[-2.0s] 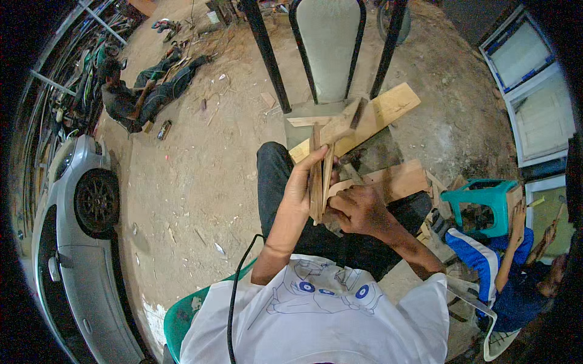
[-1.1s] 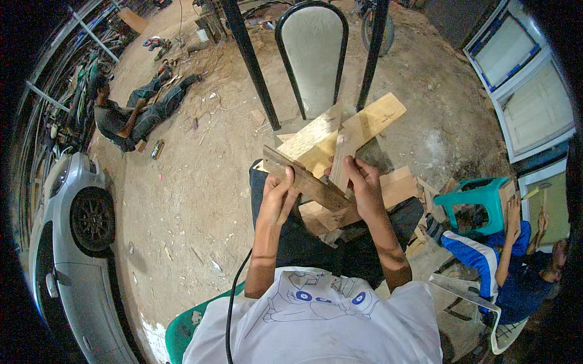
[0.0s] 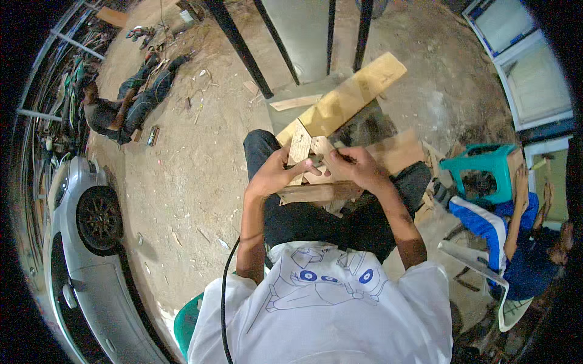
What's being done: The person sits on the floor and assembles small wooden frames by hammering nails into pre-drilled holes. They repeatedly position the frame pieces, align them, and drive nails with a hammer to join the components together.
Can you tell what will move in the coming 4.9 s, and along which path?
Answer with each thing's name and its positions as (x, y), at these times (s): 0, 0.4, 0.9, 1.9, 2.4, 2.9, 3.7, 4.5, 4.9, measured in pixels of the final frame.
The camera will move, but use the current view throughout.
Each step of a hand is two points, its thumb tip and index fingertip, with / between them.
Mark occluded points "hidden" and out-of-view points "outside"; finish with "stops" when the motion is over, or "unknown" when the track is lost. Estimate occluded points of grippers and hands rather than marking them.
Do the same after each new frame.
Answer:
wooden slat frame assembly: (312, 171) (317, 179) (327, 178) (327, 169) (313, 176) (306, 169) (331, 158) (348, 161) (351, 165)
wooden-handled hammer: (346, 152) (346, 152) (346, 152) (346, 152) (362, 165) (359, 162) (380, 192) (372, 215) (371, 218)
left hand: (313, 160)/(315, 160) (313, 155)/(314, 158) (312, 160)/(320, 160) (298, 150)/(326, 154) (312, 181)/(306, 163) (301, 169)/(295, 164) (334, 154)/(333, 148) (365, 154)/(365, 140) (367, 145)/(375, 150)
right hand: (328, 156)/(327, 160) (337, 160)/(340, 160) (352, 171)/(360, 158) (355, 190)/(350, 177) (359, 183)/(363, 170) (351, 167)/(362, 154) (383, 196)/(381, 213) (369, 235)/(367, 220) (368, 230)/(368, 233)

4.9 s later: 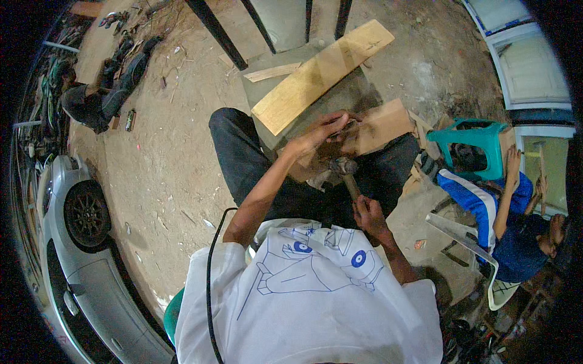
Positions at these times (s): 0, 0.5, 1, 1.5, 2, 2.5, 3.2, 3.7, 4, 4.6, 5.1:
wooden slat frame assembly: (332, 138) (337, 135) (329, 133) (324, 136) (323, 143) (321, 147) (314, 152) (316, 155) (323, 155) (321, 155) (317, 157)
wooden-handled hammer: (355, 193) (355, 193) (357, 181) (351, 183) (337, 189) (337, 191) (349, 188) (348, 182) (362, 172) (354, 181) (351, 187)
left hand: (348, 117)/(357, 122) (338, 102)/(350, 113) (332, 95)/(333, 106) (325, 98)/(325, 110) (321, 108)/(323, 117) (318, 110)/(322, 118) (293, 103)/(308, 113) (304, 105)/(311, 111) (320, 113)/(325, 116) (319, 119)/(317, 115) (305, 116)/(313, 121)
right hand: (352, 206)/(353, 208) (354, 203)/(355, 210) (365, 186)/(354, 203) (358, 191)/(351, 208) (340, 201)/(339, 213) (337, 208)/(336, 216) (344, 209)/(351, 205) (339, 204)/(349, 203) (361, 189)/(353, 202) (345, 209)/(351, 202) (345, 210)/(344, 216)

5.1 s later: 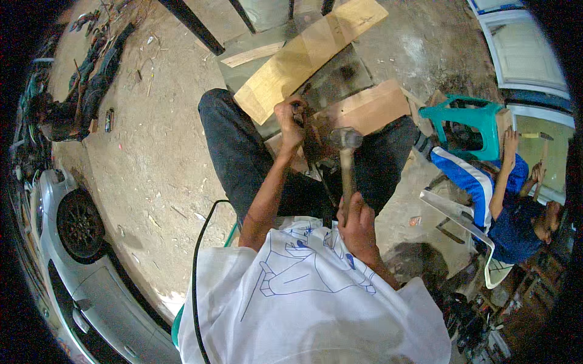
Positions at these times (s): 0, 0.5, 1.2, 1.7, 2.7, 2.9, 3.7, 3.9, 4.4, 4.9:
wooden slat frame assembly: (310, 146) (298, 147) (288, 137) (282, 136) (265, 142) (265, 141) (270, 131) (270, 126) (269, 158) (305, 201)
wooden-handled hammer: (348, 177) (354, 178) (335, 188) (330, 181) (344, 131) stops
left hand: (294, 101)/(303, 105) (290, 121)/(294, 117) (284, 128)/(276, 125) (265, 115)/(253, 128) (198, 114)/(214, 116) (190, 112)/(208, 112) (191, 117)/(189, 113) (286, 193)/(288, 177) (289, 165)/(292, 152) (314, 216)/(312, 198)
right hand: (343, 203)/(342, 207) (338, 214)/(346, 207) (333, 212)/(339, 207) (337, 201)/(333, 205) (298, 150)/(311, 124) (295, 151)/(308, 133) (298, 150)/(298, 135) (309, 147)/(309, 132) (319, 163)/(322, 134) (333, 208)/(329, 197)

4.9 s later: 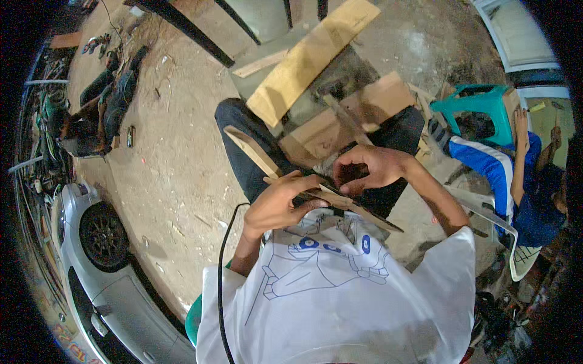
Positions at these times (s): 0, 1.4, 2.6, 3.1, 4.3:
wooden slat frame assembly: (314, 189) (313, 211) (318, 138) (322, 130) (323, 132)
wooden-handled hammer: (346, 118) (346, 118) (389, 155) (393, 174) (391, 171)
left hand: (324, 203)/(321, 186) (324, 226)/(323, 211) (338, 138)/(335, 120) (334, 127)/(323, 115) (338, 118)/(334, 114)
right hand: (341, 194)/(338, 185) (342, 192)/(346, 191) (383, 139)/(385, 159) (391, 153)/(383, 164) (400, 152)/(382, 166)

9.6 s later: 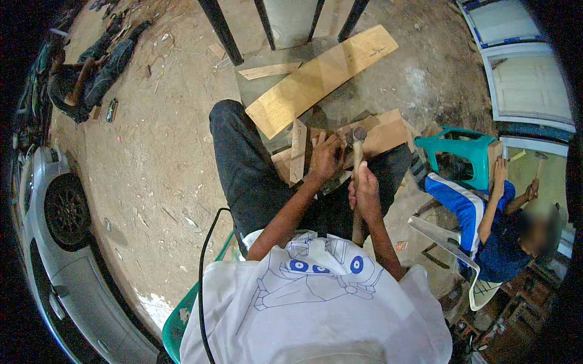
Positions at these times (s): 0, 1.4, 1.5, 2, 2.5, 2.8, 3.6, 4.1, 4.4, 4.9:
wooden slat frame assembly: (319, 144) (320, 145) (319, 145) (319, 145) (319, 143) (319, 143) (316, 135) (315, 129) (315, 132) (321, 130)
wooden-handled hammer: (359, 177) (354, 177) (356, 175) (354, 178) (355, 174) (353, 174) (367, 201) (362, 198) stops
left hand: (343, 149)/(342, 142) (341, 153)/(342, 146) (341, 151)/(342, 144) (342, 152)/(342, 147) (341, 152)/(341, 144) (341, 151)/(342, 140) (312, 131)/(318, 114) (313, 130)/(311, 115) (318, 133)/(318, 116) (331, 129)/(329, 120)
right hand: (364, 163)/(352, 180) (356, 161)/(349, 175) (357, 162)/(349, 174) (355, 163)/(346, 173) (356, 163)/(348, 177) (357, 161)/(349, 176) (376, 189)/(361, 200) (371, 188)/(356, 201) (369, 186)/(355, 200) (367, 183)/(353, 199)

